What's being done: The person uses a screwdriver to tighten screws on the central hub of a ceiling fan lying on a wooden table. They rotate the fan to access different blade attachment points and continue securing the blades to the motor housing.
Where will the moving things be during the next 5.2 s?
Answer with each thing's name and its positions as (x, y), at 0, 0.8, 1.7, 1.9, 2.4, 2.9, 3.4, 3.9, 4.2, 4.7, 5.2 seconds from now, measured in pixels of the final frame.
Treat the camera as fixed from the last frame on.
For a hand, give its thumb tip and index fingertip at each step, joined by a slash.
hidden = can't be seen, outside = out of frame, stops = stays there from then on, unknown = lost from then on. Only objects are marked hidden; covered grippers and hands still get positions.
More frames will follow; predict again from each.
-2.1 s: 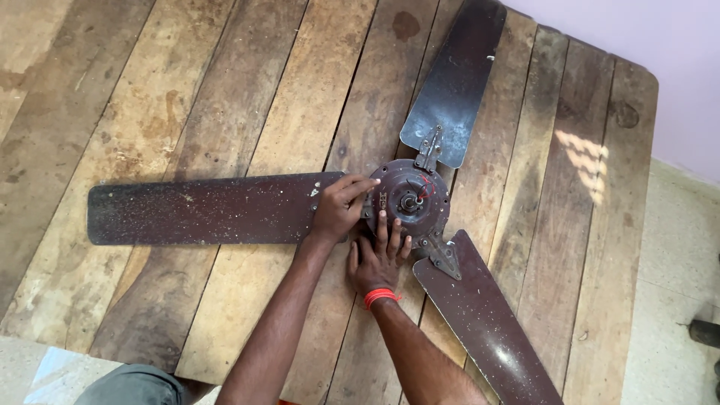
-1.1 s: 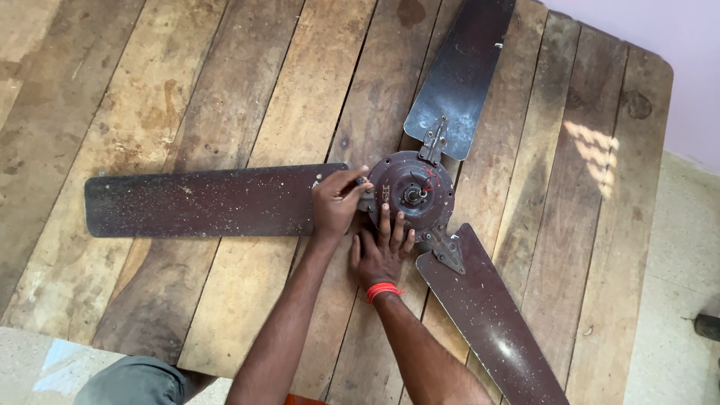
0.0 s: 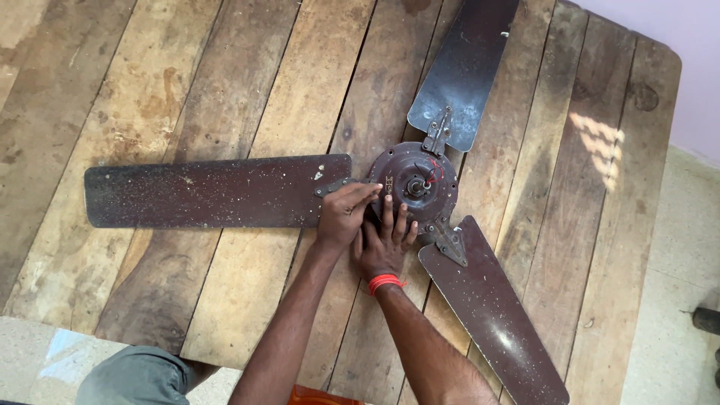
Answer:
small screwdriver: (372, 191) (376, 191) (373, 191) (372, 191) (373, 188) (373, 191) (375, 199) (369, 193) (361, 178) (367, 172) (375, 175)
left hand: (371, 195)/(378, 184) (371, 195)/(381, 180) (369, 195)/(379, 182) (363, 198)/(376, 182) (367, 195)/(379, 183) (369, 192)/(375, 179) (374, 198)/(377, 188) (359, 196)/(371, 182) (358, 178)/(365, 161) (367, 173)/(372, 157) (373, 177)/(378, 161)

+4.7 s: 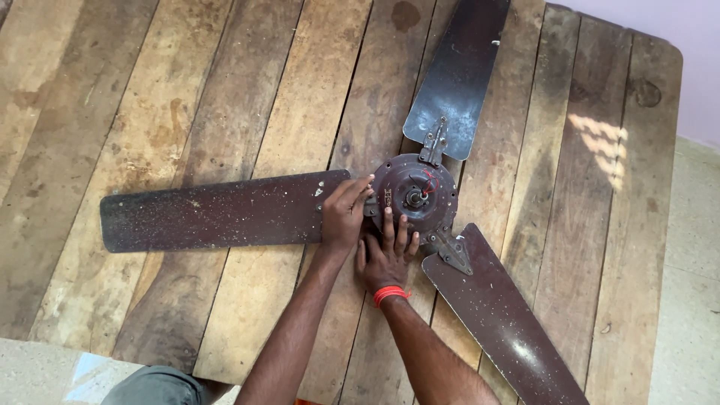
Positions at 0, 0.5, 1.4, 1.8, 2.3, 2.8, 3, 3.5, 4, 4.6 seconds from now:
small screwdriver: (368, 189) (376, 192) (371, 185) (371, 207) (381, 258) (464, 233) (464, 194) (453, 162) (455, 156) (452, 155)
left hand: (368, 190)/(372, 175) (375, 193)/(378, 177) (373, 187)/(373, 158) (368, 207)/(370, 193) (383, 262)/(384, 250) (430, 222)/(396, 170) (437, 200)/(400, 151) (419, 176)/(408, 147) (415, 183)/(413, 150) (416, 183)/(413, 153)
right hand: (361, 243)/(366, 236) (358, 242)/(363, 225) (360, 241)/(366, 234) (362, 242)/(369, 225) (375, 267)/(382, 252) (453, 225)/(450, 227) (456, 183)/(458, 178) (443, 156)/(467, 146) (444, 153)/(465, 148) (447, 156)/(471, 136)

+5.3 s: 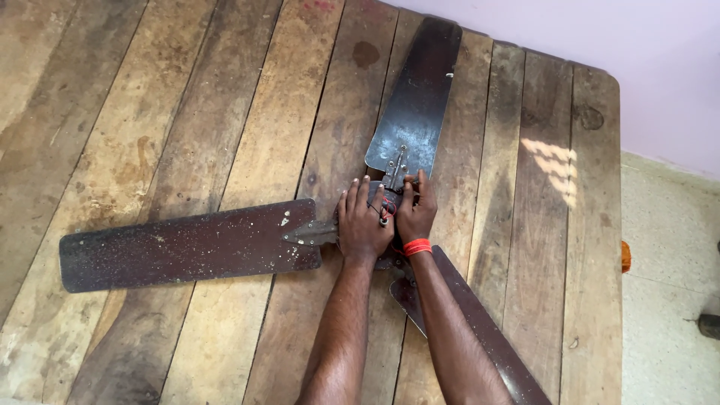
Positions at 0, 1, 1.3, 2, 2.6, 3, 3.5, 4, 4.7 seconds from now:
small screwdriver: (413, 182) (413, 185) (411, 184) (412, 182) (410, 182) (403, 180) stops
right hand: (409, 185)/(419, 167) (404, 183)/(418, 171) (404, 183)/(413, 172) (410, 180)/(419, 168) (405, 177)/(405, 174) (399, 176)/(403, 172) (398, 177)/(401, 172) (395, 176)/(396, 174) (391, 179)/(394, 176)

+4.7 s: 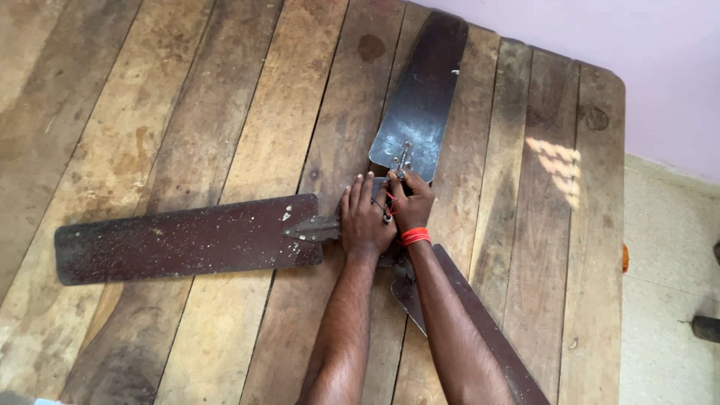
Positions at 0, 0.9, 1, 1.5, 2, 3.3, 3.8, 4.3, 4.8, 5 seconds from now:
right hand: (393, 175)/(395, 172) (401, 172)/(402, 179) (400, 173)/(402, 178) (398, 173)/(401, 177) (399, 173)/(402, 177) (390, 175)/(396, 176) (393, 175)/(398, 176) (398, 174)/(415, 156) (400, 174)/(411, 159) (407, 171)/(411, 160)

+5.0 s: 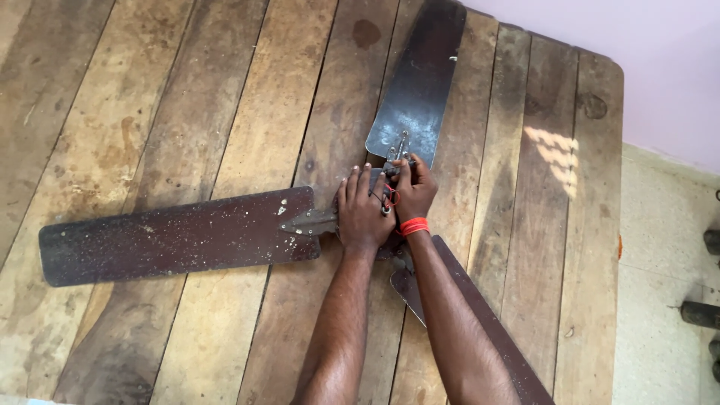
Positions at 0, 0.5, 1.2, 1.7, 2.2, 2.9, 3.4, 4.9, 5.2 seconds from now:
right hand: (403, 161)/(407, 150) (403, 163)/(410, 150) (400, 162)/(406, 146) (402, 161)/(414, 146) (404, 162)/(411, 147) (400, 163)/(407, 146) (397, 163)/(409, 143) (386, 168)/(392, 164) (384, 168)/(390, 168)

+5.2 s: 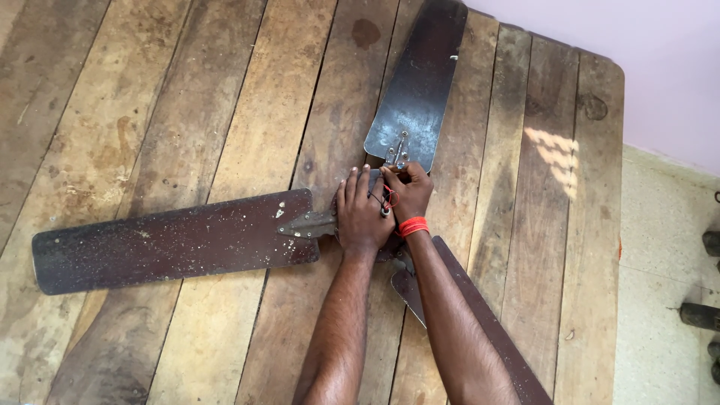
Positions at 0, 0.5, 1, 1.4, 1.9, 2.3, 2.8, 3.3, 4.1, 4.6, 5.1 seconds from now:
small screwdriver: (398, 166) (407, 166) (406, 163) (405, 163) (402, 165) (401, 166) (403, 166) (422, 172) (417, 170) (409, 172) (409, 169)
right hand: (384, 168)/(390, 168) (394, 164)/(413, 147) (396, 164)/(412, 144) (396, 163)/(409, 145) (395, 166)/(407, 147) (392, 166)/(402, 155) (392, 164)/(402, 167) (421, 162)/(416, 164) (406, 167)/(412, 158) (397, 171)/(408, 157) (400, 170)/(403, 170)

